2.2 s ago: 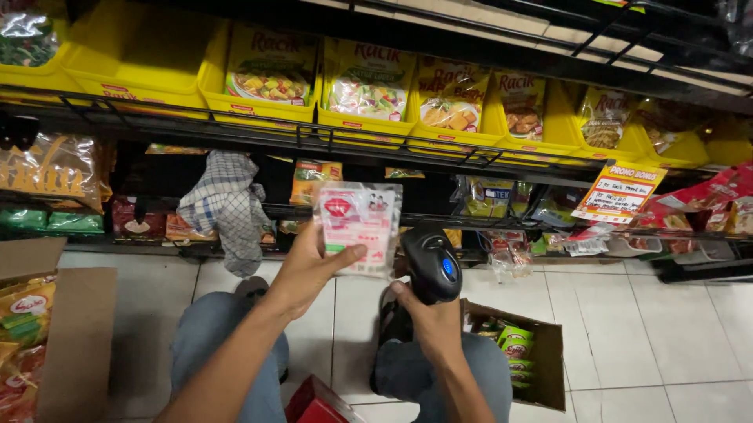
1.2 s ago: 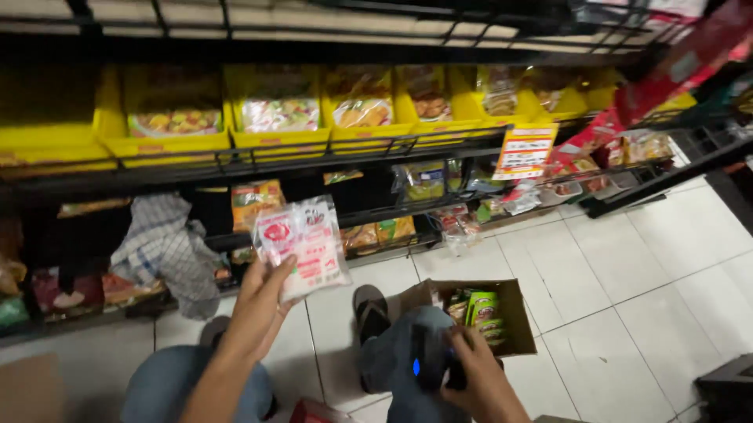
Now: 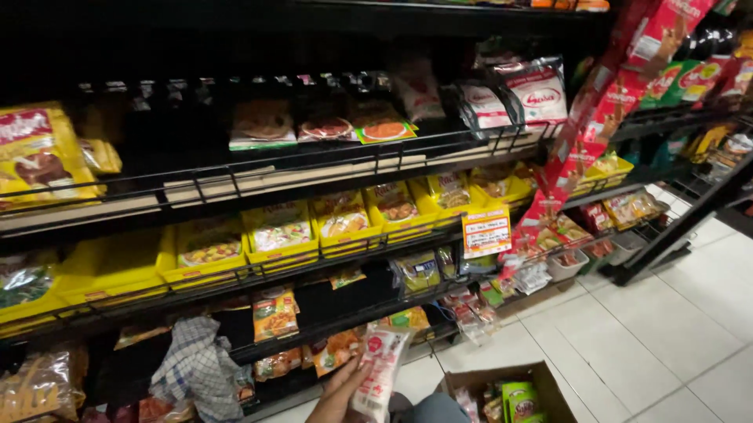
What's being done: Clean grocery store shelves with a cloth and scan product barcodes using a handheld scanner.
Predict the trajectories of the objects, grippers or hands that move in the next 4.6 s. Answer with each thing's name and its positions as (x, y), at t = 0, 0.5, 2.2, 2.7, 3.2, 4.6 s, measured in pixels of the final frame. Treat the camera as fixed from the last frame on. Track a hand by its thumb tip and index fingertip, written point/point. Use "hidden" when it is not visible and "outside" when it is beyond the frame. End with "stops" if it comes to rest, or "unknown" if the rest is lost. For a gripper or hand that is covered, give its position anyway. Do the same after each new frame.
white and red Ajinomoto packet: (379, 371) (376, 385) (433, 96) (428, 98) (435, 125) (435, 125)
left hand: (363, 366)/(371, 351) (360, 355)/(392, 385) unknown

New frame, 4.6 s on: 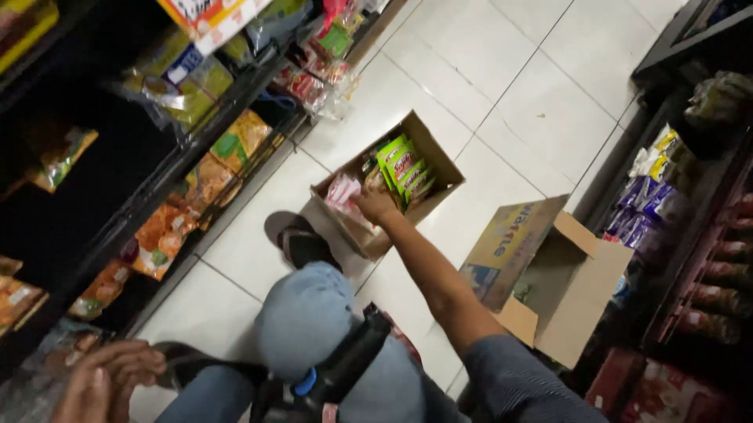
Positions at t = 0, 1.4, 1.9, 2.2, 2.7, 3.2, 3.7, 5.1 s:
black handheld barcode scanner: (339, 370) (339, 370) (339, 370) (339, 370) (339, 370) (339, 370) (339, 370) (288, 355)
white and red Ajinomoto packet: (345, 194) (153, 289) outside outside outside outside outside outside
left hand: (96, 366)/(129, 345) outside/(64, 391) outside outside outside outside outside outside
right hand: (362, 209)/(352, 200) (183, 264)/(177, 242) outside outside outside outside outside (309, 405)/(302, 378)

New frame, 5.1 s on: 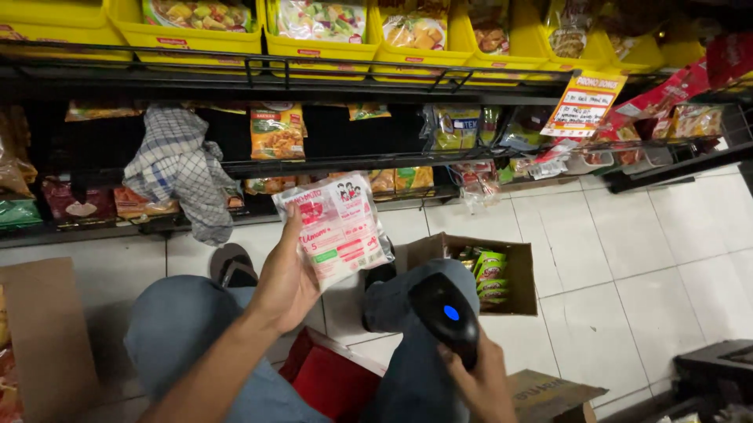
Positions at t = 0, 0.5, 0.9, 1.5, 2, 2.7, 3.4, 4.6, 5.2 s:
black handheld barcode scanner: (445, 315) (431, 317) (437, 325) (452, 320) (452, 325) hidden hidden hidden (517, 363)
white and red Ajinomoto packet: (335, 230) (336, 232) (337, 235) (328, 222) (317, 210) (507, 159) outside outside hidden
left hand: (289, 209)/(338, 203) (287, 213)/(336, 208) (288, 209)/(339, 208) (278, 202)/(331, 196) (266, 199)/(315, 186) (500, 195)/(462, 89) outside outside (416, 173)/(438, 113)
right hand: (444, 355)/(448, 335) (418, 353)/(417, 337) (424, 359)/(424, 343) (458, 347)/(475, 304) (469, 350)/(476, 301) (509, 225)/(510, 164) outside outside (662, 203)/(662, 195)

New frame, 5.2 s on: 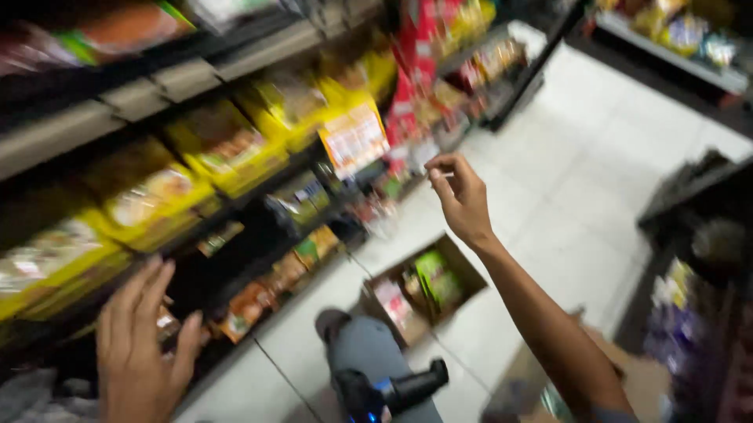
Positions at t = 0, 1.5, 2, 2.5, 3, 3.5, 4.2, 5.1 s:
black handheld barcode scanner: (391, 392) hidden hidden outside outside outside stops
white and red Ajinomoto packet: (392, 302) (392, 302) (393, 273) (305, 294) (184, 378) (179, 404) outside (235, 410)
right hand: (432, 171)/(429, 165) (418, 303)/(418, 299) (408, 266)/(414, 264) (336, 258)/(339, 256) (207, 318)/(212, 317) (202, 360)/(212, 355) (214, 405)/(215, 393) (246, 360)/(238, 364)

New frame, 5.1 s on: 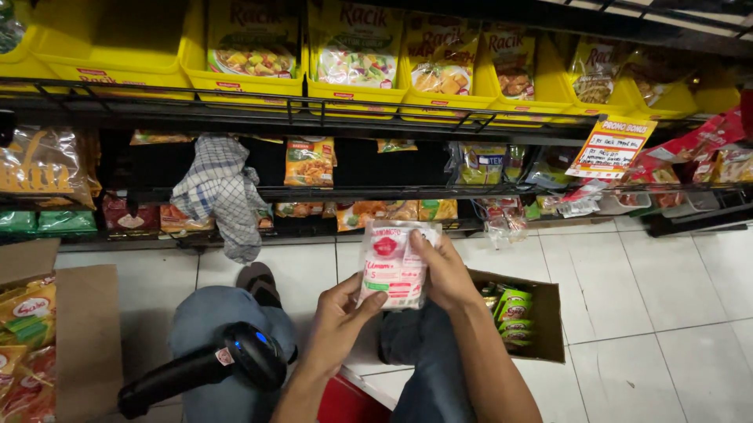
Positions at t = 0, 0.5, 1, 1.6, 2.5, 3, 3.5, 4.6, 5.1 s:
black handheld barcode scanner: (221, 362) (221, 362) (229, 359) (300, 315) (391, 325) (389, 326) (388, 329) hidden hidden
white and red Ajinomoto packet: (395, 264) (401, 245) (408, 228) (405, 221) (408, 218) (408, 217) (410, 220) (419, 209) (411, 220)
left hand: (384, 295)/(389, 275) (365, 298)/(349, 258) (215, 388)/(179, 324) (294, 358)/(279, 322) (393, 349)/(385, 327) stops
right hand: (418, 237)/(403, 235) (427, 219)/(408, 213) (442, 209)/(418, 202) (440, 202)/(416, 197) (442, 201)/(426, 194) (444, 202)/(427, 194) (445, 201)/(428, 194) (461, 194)/(445, 186) (454, 199)/(433, 191)

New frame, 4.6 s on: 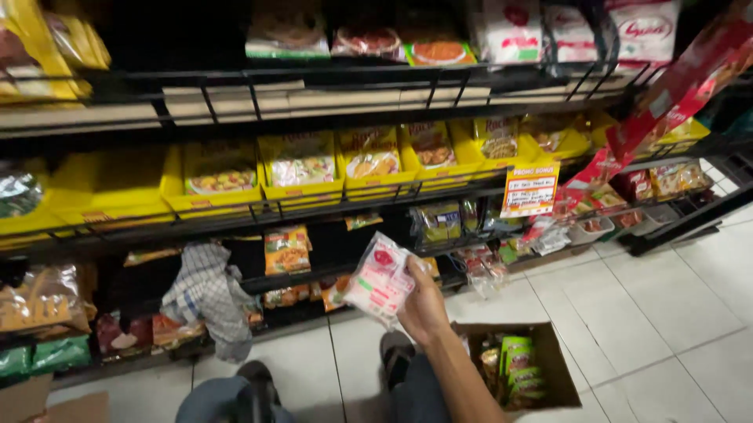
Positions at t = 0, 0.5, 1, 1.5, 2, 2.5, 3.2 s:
white and red Ajinomoto packet: (384, 278) (378, 290) (379, 290) (417, 262) (537, 113) (554, 16) (527, 42)
right hand: (413, 259)/(400, 254) (407, 264)/(389, 260) (410, 268)/(394, 263) (469, 273)/(444, 221) (546, 166)/(537, 126) (567, 60)/(572, 44) (543, 83)/(566, 61)

